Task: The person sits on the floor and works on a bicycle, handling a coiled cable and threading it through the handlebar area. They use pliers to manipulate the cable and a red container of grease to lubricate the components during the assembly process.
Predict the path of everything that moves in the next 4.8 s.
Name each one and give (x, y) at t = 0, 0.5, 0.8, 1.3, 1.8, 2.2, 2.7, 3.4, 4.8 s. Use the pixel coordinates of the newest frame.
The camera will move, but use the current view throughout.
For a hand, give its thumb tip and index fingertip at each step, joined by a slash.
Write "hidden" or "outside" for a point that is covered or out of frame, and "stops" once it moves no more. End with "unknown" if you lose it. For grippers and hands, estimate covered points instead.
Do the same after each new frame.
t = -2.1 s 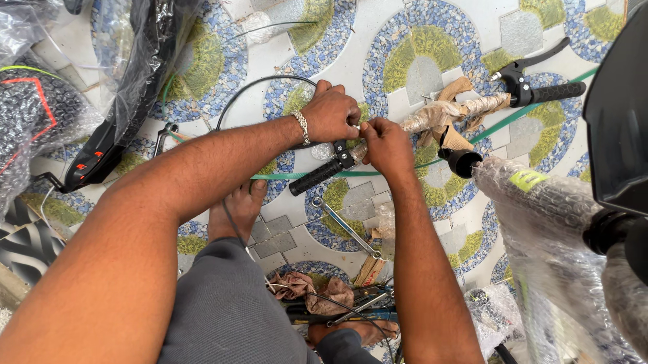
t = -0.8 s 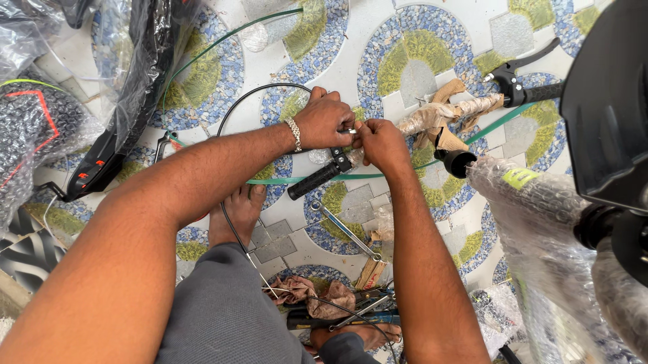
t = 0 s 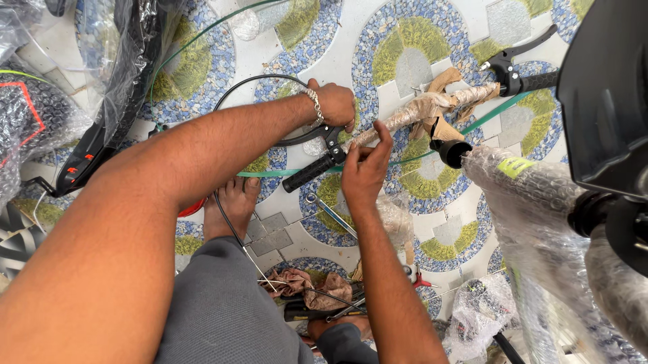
black brake cable: (235, 87) (231, 91) (235, 95) (232, 99) (234, 99) (232, 100) (231, 97) (232, 106) hidden
left hand: (348, 133)/(342, 124) (347, 123)/(345, 124) (349, 120)/(346, 128) (346, 127)/(345, 124) (355, 120)/(351, 118) (355, 123)/(350, 116) (347, 127)/(348, 118) (351, 127)/(344, 125) unknown
right hand: (355, 149)/(377, 125) (329, 183)/(360, 157) (327, 183)/(358, 156) (328, 185)/(360, 158) (332, 181)/(361, 155) (362, 125)/(364, 119) (361, 131)/(367, 113) (370, 139)/(374, 120) (422, 273)/(431, 267)

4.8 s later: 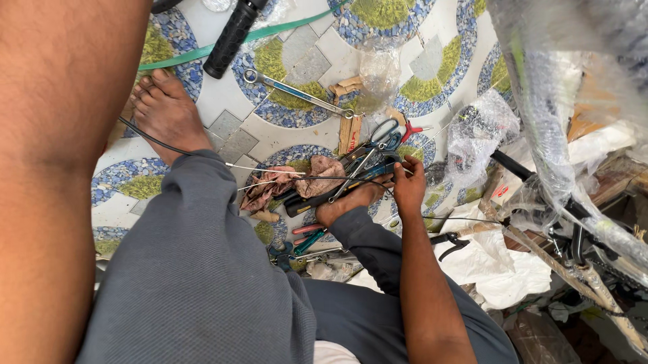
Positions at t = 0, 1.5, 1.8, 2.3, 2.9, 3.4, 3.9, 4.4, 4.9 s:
pink-handled pliers: (307, 230) hidden (303, 241) (317, 214) (244, 5) outside outside outside outside
right hand: (397, 166)/(406, 158) (299, 232)/(287, 239) (305, 227)/(295, 237) (333, 247)/(334, 238) (288, 45)/(281, 60) (280, 24)/(274, 38) (290, 39)/(288, 52) (280, 36)/(283, 54) (291, 50)/(289, 62)

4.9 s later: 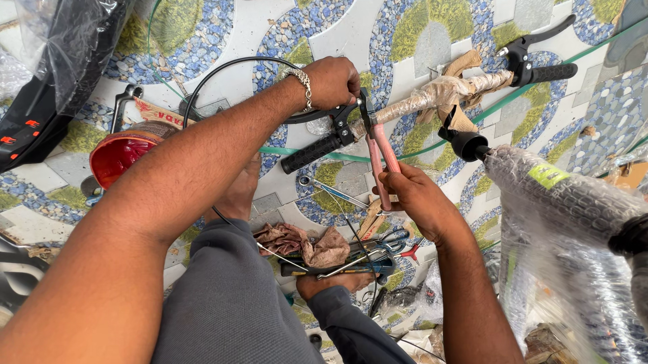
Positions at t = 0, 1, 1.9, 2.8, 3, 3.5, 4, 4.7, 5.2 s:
black brake cable: (213, 72) hidden (214, 73) (201, 202) (208, 194) (236, 41) (240, 40) (234, 26) (234, 13)
pink-handled pliers: (374, 136) (373, 139) (367, 143) (364, 142) (364, 143) (362, 143) (350, 189) (304, 206) (304, 206)
right hand: (386, 175)/(376, 178) (377, 173)/(372, 181) (364, 182)/(363, 186) (365, 181)/(359, 179) (362, 185)/(360, 183) (352, 184)/(356, 174) (337, 218)/(347, 204) (332, 177)/(344, 165) (338, 107)/(340, 101)

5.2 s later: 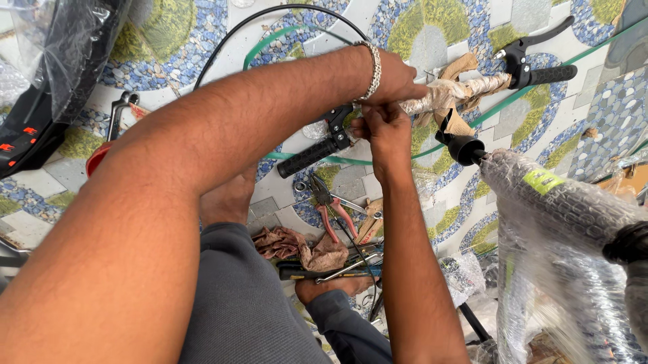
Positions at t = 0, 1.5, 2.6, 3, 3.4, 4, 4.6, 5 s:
black brake cable: (265, 11) (409, 48) (412, 52) (402, 45) (374, 43) (387, 43) (384, 38) (395, 44)
left hand: (376, 104)/(409, 94) (352, 117)/(356, 110) (359, 120)/(360, 105) (358, 117)/(358, 101) (358, 119)/(350, 102) (327, 180)/(325, 107) (319, 168)/(317, 116) (319, 169)/(324, 105)
right hand: (369, 107)/(371, 101) (403, 91)/(392, 86) (397, 100)/(396, 81) (395, 90)/(389, 68) (380, 82)/(367, 69) (388, 85)/(377, 70) (389, 83)/(378, 68) (396, 90)/(386, 73)

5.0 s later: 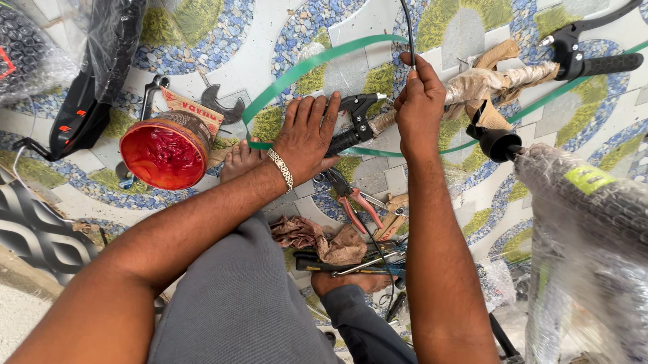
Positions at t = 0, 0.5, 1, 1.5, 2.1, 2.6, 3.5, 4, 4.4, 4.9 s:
black brake cable: (409, 25) (423, 28) (426, 31) (422, 30) (409, 35) (415, 40) (418, 41) (419, 41) (429, 44) (433, 41)
left hand: (337, 160)/(336, 93) (339, 154)/(346, 89) (340, 157)/(331, 91) (338, 156)/(331, 100) (374, 122)/(375, 86) (380, 98)/(374, 97) (375, 102)/(366, 94) (377, 99)/(371, 101) (374, 102)/(370, 102) (382, 113)/(384, 99)
right hand: (412, 73)/(402, 57) (427, 77)/(418, 53) (427, 68)/(416, 63) (423, 65)/(410, 62) (416, 71)/(403, 65) (419, 73)/(407, 65) (419, 73)/(409, 62) (422, 74)/(411, 64) (425, 77)/(417, 66) (435, 62)/(424, 56)

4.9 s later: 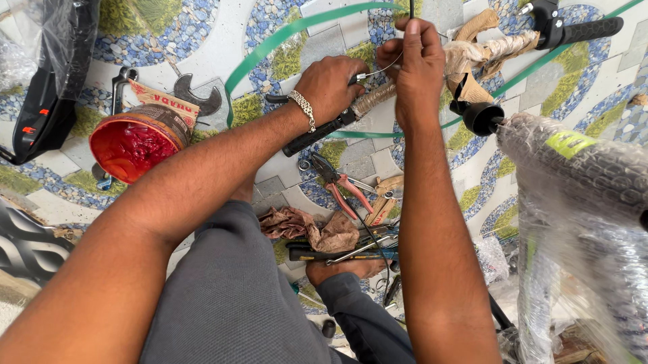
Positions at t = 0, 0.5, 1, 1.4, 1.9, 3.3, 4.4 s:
black brake cable: (412, 10) (413, 13) (405, 21) (420, 4) (457, 5) outside outside
left hand: (362, 91)/(363, 76) (360, 90)/(361, 74) (359, 61)/(374, 37) (392, 57)/(399, 44) (383, 92)/(388, 87) outside outside
right hand: (414, 33)/(403, 27) (405, 49)/(404, 46) (366, 69)/(366, 76) (358, 77)/(357, 82) (414, 76)/(448, 52) outside outside

